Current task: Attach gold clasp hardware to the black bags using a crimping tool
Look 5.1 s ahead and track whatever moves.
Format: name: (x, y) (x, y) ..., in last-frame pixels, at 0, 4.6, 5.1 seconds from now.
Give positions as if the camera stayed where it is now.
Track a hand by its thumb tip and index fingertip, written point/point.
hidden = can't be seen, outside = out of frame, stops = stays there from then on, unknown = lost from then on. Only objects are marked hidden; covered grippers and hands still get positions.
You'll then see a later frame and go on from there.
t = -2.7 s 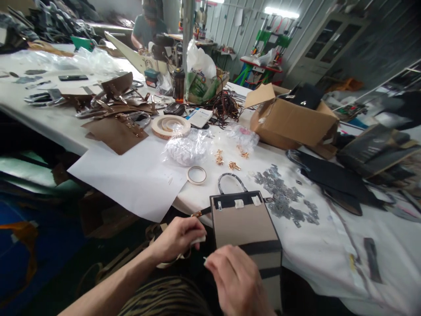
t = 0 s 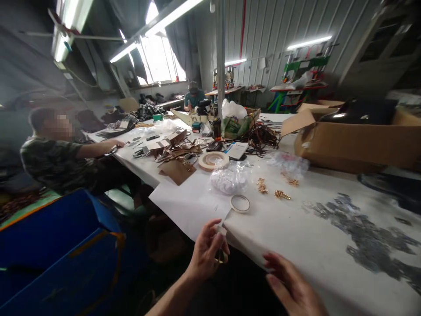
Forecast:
tan tape backing strip: (221, 249) (206, 226) (206, 226)

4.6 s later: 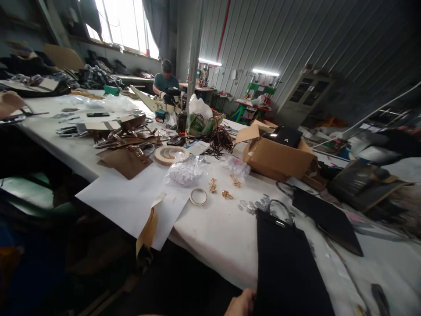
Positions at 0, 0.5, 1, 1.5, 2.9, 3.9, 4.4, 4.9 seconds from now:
gold twist-lock clasp: hidden hidden hidden hidden hidden (217, 180) (235, 226) (235, 233)

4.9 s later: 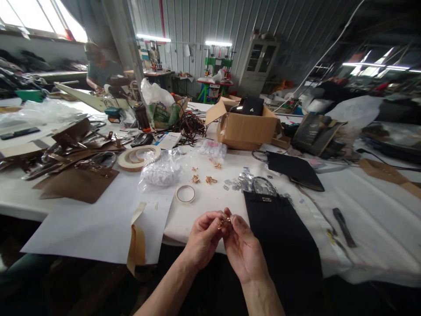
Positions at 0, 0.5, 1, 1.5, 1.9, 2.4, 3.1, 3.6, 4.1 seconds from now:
gold twist-lock clasp: (224, 222) (225, 228) (228, 227) (235, 233) (246, 230) (235, 233) (237, 251) (241, 258) (248, 266)
left hand: (220, 221)/(220, 219) (222, 227)/(223, 224) (224, 224)/(224, 220) (234, 230)/(236, 228) (243, 245)/(234, 222) (236, 238)/(239, 231) (234, 257)/(243, 245) (234, 264)/(246, 246) (239, 274)/(257, 255)
right hand: (234, 219)/(233, 217) (234, 223)/(232, 217) (233, 232)/(230, 225) (239, 232)/(236, 228) (247, 233)/(243, 230) (242, 249)/(242, 241) (248, 255)/(244, 257) (248, 259)/(244, 255) (256, 266)/(250, 262)

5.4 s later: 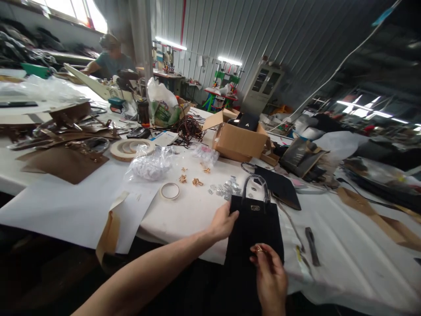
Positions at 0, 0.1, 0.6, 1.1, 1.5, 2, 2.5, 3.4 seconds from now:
black bag panel with handle and straps: (253, 239) (248, 239) (212, 260) (203, 247) (201, 242) stops
gold twist-lock clasp: (259, 249) (260, 250) (214, 224) (204, 220) (207, 208) (199, 209) stops
left hand: (237, 213)/(238, 210) (229, 217)/(229, 213) (196, 232)/(195, 225) (194, 227)/(186, 211) (184, 212)/(178, 221) stops
right hand: (259, 252)/(261, 245) (259, 253)/(260, 244) (216, 229)/(215, 222) (204, 224)/(203, 218) (206, 213)/(207, 207) (201, 211)/(199, 207) (203, 212)/(198, 207) (199, 212)/(194, 208)

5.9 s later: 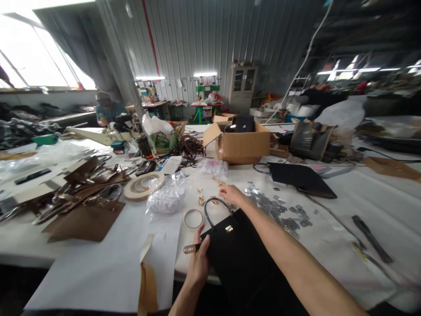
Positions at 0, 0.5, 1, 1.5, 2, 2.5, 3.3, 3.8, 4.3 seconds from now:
black bag panel with handle and straps: (242, 262) (247, 274) (252, 272) (252, 264) (245, 260) (242, 254) (250, 269) (248, 277) (249, 283)
gold twist-lock clasp: (229, 229) (226, 233) (225, 235) (225, 237) (234, 240) (233, 240) (234, 240) (230, 245) (231, 243)
small gold strap loop: (220, 187) (218, 239) (214, 244) (212, 245) (223, 254) (222, 254) (221, 253) (218, 262) (219, 261)
small gold strap loop: hidden hidden hidden hidden hidden (212, 200) (241, 189) (247, 231) (247, 231)
left hand: (209, 236)/(208, 226) (205, 234)/(210, 229) (204, 236)/(211, 231) (207, 237)/(212, 232) (216, 248)/(218, 235) (216, 249)/(216, 234) (217, 246)/(216, 234) (209, 254)/(206, 235) unknown
right hand: (220, 194)/(219, 195) (221, 242)/(220, 236) (216, 246)/(214, 242) (213, 249)/(210, 240) (220, 194)/(218, 191) (213, 204)/(208, 202) (242, 193)/(243, 189) (250, 232)/(250, 230) (249, 234)/(248, 230)

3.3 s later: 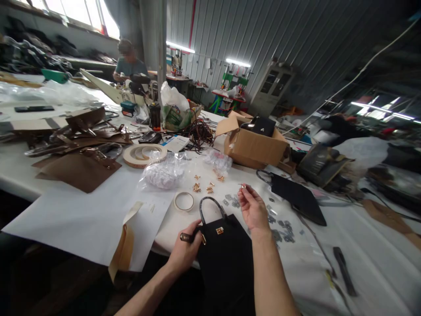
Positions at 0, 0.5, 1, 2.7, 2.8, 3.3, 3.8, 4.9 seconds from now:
black bag panel with handle and straps: (227, 261) (223, 267) (220, 272) (220, 265) (220, 266) (222, 266) outside (228, 273)
small gold strap loop: (203, 238) (198, 245) (198, 244) hidden hidden hidden hidden hidden
small gold strap loop: (242, 187) (233, 227) (233, 227) (231, 222) (229, 221) (238, 226) hidden hidden
left hand: (201, 231)/(204, 220) (192, 235)/(194, 218) unknown
right hand: (243, 190)/(244, 188) (236, 229)/(236, 227) (235, 230)/(234, 226) (233, 225)/(229, 221) (233, 224)/(229, 220) (245, 239)/(242, 226) (308, 239)/(272, 237) (239, 237)/(241, 228)

